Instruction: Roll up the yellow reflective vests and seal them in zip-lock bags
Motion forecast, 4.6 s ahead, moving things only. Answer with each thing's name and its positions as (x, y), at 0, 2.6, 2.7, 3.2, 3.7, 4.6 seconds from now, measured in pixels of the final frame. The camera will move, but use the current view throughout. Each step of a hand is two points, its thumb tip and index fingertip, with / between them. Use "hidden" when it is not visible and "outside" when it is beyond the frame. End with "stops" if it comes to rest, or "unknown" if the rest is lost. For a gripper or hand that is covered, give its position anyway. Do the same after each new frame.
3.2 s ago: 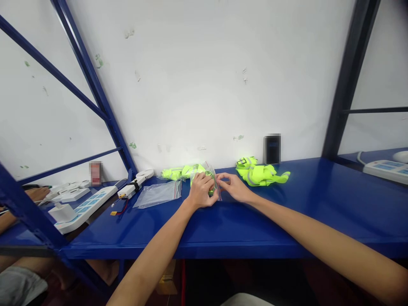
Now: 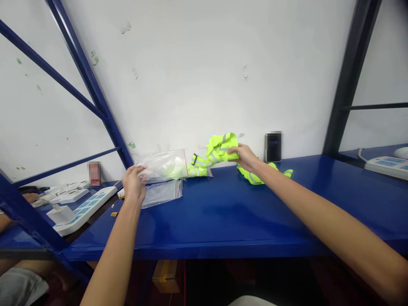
yellow reflective vest: (220, 149) (237, 165) stops
clear zip-lock bag: (163, 165) (156, 194) stops
yellow reflective vest: (194, 172) (193, 172) (194, 171) (206, 180) (204, 183) (210, 180)
clear zip-lock bag: (197, 172) (196, 172) (197, 171) (208, 182) (207, 185) (212, 180)
left hand: (146, 168)/(142, 167) (183, 188)/(179, 193) (182, 188)/(178, 190) (209, 171)/(206, 179) (214, 178)/(215, 184) (200, 171)/(204, 172)
right hand: (227, 153)/(227, 149) (202, 167)/(203, 169) (204, 168)/(204, 170) (214, 180)/(219, 184) (212, 183)/(215, 187) (221, 174)/(225, 173)

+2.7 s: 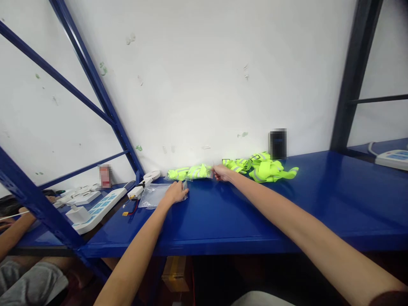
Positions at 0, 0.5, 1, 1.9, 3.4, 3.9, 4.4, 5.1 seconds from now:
yellow reflective vest: (199, 172) (211, 181) (209, 183) (215, 180) (215, 184) (220, 162) (233, 169) (234, 164)
clear zip-lock bag: (201, 172) (213, 181) (212, 185) (217, 180) (217, 186) (189, 166) (179, 177) (166, 192)
left hand: (187, 189)/(183, 191) (213, 172)/(210, 179) (218, 178)/(219, 184) (205, 171)/(208, 172) (198, 171)/(201, 168) (171, 161)/(169, 157) unknown
right hand: (208, 169)/(208, 171) (218, 180)/(224, 184) (216, 183)/(220, 187) (225, 174)/(229, 173) (223, 190)/(226, 189) (231, 158)/(236, 156) (232, 151)/(234, 145) (188, 173)/(189, 175)

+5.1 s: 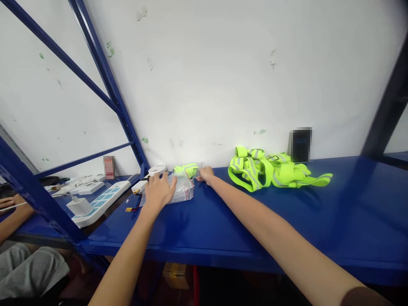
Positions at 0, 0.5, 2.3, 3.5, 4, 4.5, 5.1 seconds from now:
clear zip-lock bag: (173, 189) (165, 194) (167, 195) (167, 195) hidden hidden hidden
yellow reflective vest: (186, 171) (202, 173) (234, 183) (243, 176) (242, 196) (241, 201) (236, 200)
clear zip-lock bag: (189, 171) (204, 173) (237, 184) (201, 173) (165, 188) (167, 190) (170, 195)
left hand: (174, 177)/(166, 175) (184, 190)/(173, 188) (214, 174)/(214, 182) (179, 158)/(177, 162) (153, 178)/(141, 177) unknown
right hand: (197, 170)/(197, 172) (211, 169)/(211, 172) (240, 182)/(242, 180) (242, 177)/(245, 167) (244, 213)/(229, 193) (245, 204)/(232, 187) (242, 197)/(233, 183)

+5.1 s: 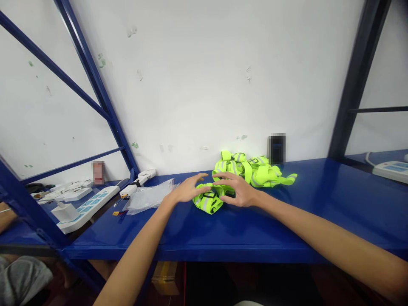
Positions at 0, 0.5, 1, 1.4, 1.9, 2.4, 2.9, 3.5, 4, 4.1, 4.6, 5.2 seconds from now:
yellow reflective vest: (209, 198) (196, 184) (192, 222) (225, 209) (223, 217) (229, 217) stops
left hand: (208, 188)/(208, 175) (183, 170)/(192, 165) (156, 195)/(186, 189) (218, 171)/(217, 163) (206, 169)/(218, 173) (227, 188)/(226, 178) (216, 177)/(212, 179) (215, 178)/(219, 174) (216, 178)/(230, 176) (218, 181)/(227, 174) (219, 178)/(223, 174) (226, 184)/(224, 178)
right hand: (220, 197)/(213, 185) (215, 205)/(212, 187) (219, 181)/(219, 188) (234, 165)/(223, 176) (225, 179)/(220, 172) (234, 167)/(234, 168) (226, 179)/(221, 169) (229, 180)/(229, 169) (233, 178)/(225, 169) (233, 178)/(225, 169) stops

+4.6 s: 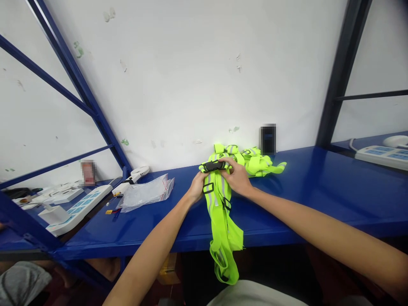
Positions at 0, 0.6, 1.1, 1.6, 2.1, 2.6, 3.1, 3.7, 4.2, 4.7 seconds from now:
yellow reflective vest: (221, 208) (221, 209) (217, 210) (216, 208) (217, 209) (216, 204) (216, 202) (216, 200) (221, 204) (222, 199)
left hand: (212, 171)/(215, 167) (218, 176)/(217, 170) (211, 174)/(210, 167) (203, 167)/(208, 166) (200, 165)/(211, 162) (206, 169)/(202, 161) (206, 168)/(203, 160) (205, 169)/(202, 161) (208, 171)/(207, 163) (211, 172)/(209, 164)
right hand: (222, 170)/(217, 161) (222, 172)/(218, 162) (215, 172)/(214, 161) (216, 169)/(214, 167) (216, 172)/(218, 160) (218, 167)/(215, 156) (217, 168)/(218, 159) (217, 162)/(212, 163) (223, 170)/(215, 163) (226, 173)/(218, 164)

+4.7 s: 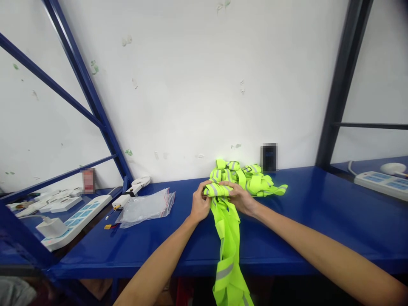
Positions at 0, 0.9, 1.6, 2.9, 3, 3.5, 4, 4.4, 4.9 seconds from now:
yellow reflective vest: (225, 223) (225, 223) (223, 223) (223, 221) (221, 221) (214, 210) (218, 196) (217, 197) (216, 202)
left hand: (214, 193)/(212, 184) (221, 195)/(221, 188) (219, 195)/(222, 195) (212, 194)/(217, 189) (213, 194)/(215, 188) (217, 197)/(215, 185) (219, 195)/(222, 194) (212, 191)/(216, 192) (215, 194)/(218, 197)
right hand: (229, 196)/(221, 186) (231, 192)/(226, 179) (227, 194)/(224, 175) (232, 200)/(216, 196) (228, 201)/(214, 194) (220, 199)/(217, 184) (225, 187)/(225, 177) (224, 191)/(221, 181) (226, 195)/(217, 189)

